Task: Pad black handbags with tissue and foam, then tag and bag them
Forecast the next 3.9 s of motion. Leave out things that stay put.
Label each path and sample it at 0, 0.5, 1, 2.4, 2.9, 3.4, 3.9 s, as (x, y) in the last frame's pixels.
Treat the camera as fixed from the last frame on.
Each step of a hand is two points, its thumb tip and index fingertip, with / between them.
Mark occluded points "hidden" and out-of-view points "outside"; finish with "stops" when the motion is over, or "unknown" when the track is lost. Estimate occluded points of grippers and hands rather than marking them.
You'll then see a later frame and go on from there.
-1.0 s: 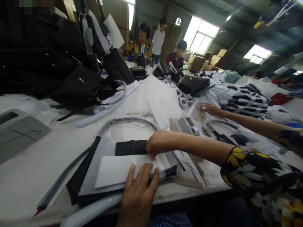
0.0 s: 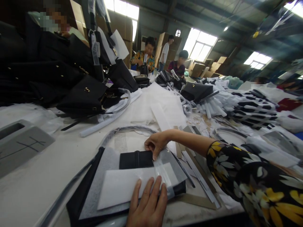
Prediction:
black handbag padded with white foam: (130, 182) (130, 182) (131, 182) (138, 176) (132, 172) (128, 170) (127, 156)
left hand: (162, 199)/(166, 186) (165, 204)/(166, 187) (158, 199)/(166, 186) (110, 215)/(122, 192) (104, 205)/(112, 192) (113, 203)/(120, 190) (111, 191)/(113, 178)
right hand: (156, 163)/(151, 152) (153, 151)/(149, 146) (153, 157)/(148, 150) outside outside/(129, 197) (132, 212)/(130, 192) (172, 149)/(170, 147)

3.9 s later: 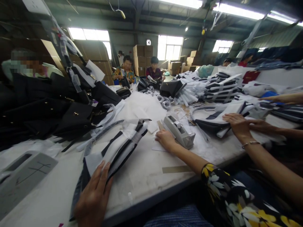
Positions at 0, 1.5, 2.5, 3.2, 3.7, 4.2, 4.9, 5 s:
black handbag padded with white foam: (116, 150) (115, 151) (105, 143) (122, 149) (127, 168) (129, 167) (130, 163) (132, 162)
white tissue strip: hidden (133, 183) (134, 173) (132, 180) (124, 147) (119, 145) (123, 183) (124, 189)
left hand: (110, 177)/(107, 164) (107, 179)/(103, 165) (96, 176)/(82, 166) (109, 181)/(107, 170) (122, 195)/(134, 184) (120, 197)/(133, 184) (125, 196)/(132, 187) (126, 196)/(130, 186)
right hand: (156, 138)/(155, 137) (147, 150)/(146, 150) (125, 143)/(127, 134) (124, 210)/(121, 194) (120, 146)/(122, 145) (111, 143)/(114, 144) (122, 175)/(113, 179) (122, 184)/(112, 185)

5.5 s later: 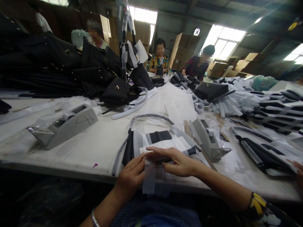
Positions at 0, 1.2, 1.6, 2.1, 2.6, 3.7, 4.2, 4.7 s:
white tissue strip: (150, 169) hidden (145, 148) (148, 148) (147, 150) hidden hidden (147, 148)
right hand: (162, 167)/(147, 149) (151, 124)/(146, 123) (149, 147)/(148, 147) (153, 158)/(150, 158) (150, 171)/(147, 170) unknown

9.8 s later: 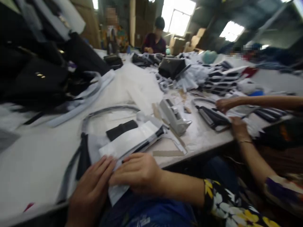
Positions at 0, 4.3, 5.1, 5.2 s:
black handbag padded with white foam: hidden (119, 143) (118, 148) (116, 151)
white tissue strip: (116, 183) (106, 152) (109, 157) (107, 160)
piece of clear tape: hidden (188, 134) (108, 154) (103, 156)
right hand: (124, 177)/(113, 182) (190, 144)/(185, 144) (106, 156)/(108, 149) (105, 156)/(107, 150)

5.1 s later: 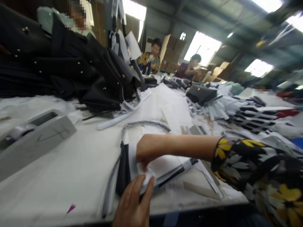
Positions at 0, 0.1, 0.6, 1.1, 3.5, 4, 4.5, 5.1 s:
black handbag padded with white foam: (156, 167) (153, 170) (157, 162) (154, 161) hidden hidden (183, 137) (201, 172)
white tissue strip: (147, 174) (144, 177) (145, 167) (142, 166) hidden hidden hidden hidden
piece of clear tape: (144, 170) (140, 171) (141, 162) hidden hidden hidden hidden hidden
coiled strap wrapped in white tissue: hidden hidden hidden hidden hidden hidden (218, 101) (194, 120)
right hand: (142, 171)/(144, 164) (142, 172)/(144, 166) (139, 166)/(141, 154) (134, 142)/(135, 141) (205, 112)/(202, 113) (188, 107)/(190, 107) (218, 103)/(211, 110) (207, 117)/(179, 126)

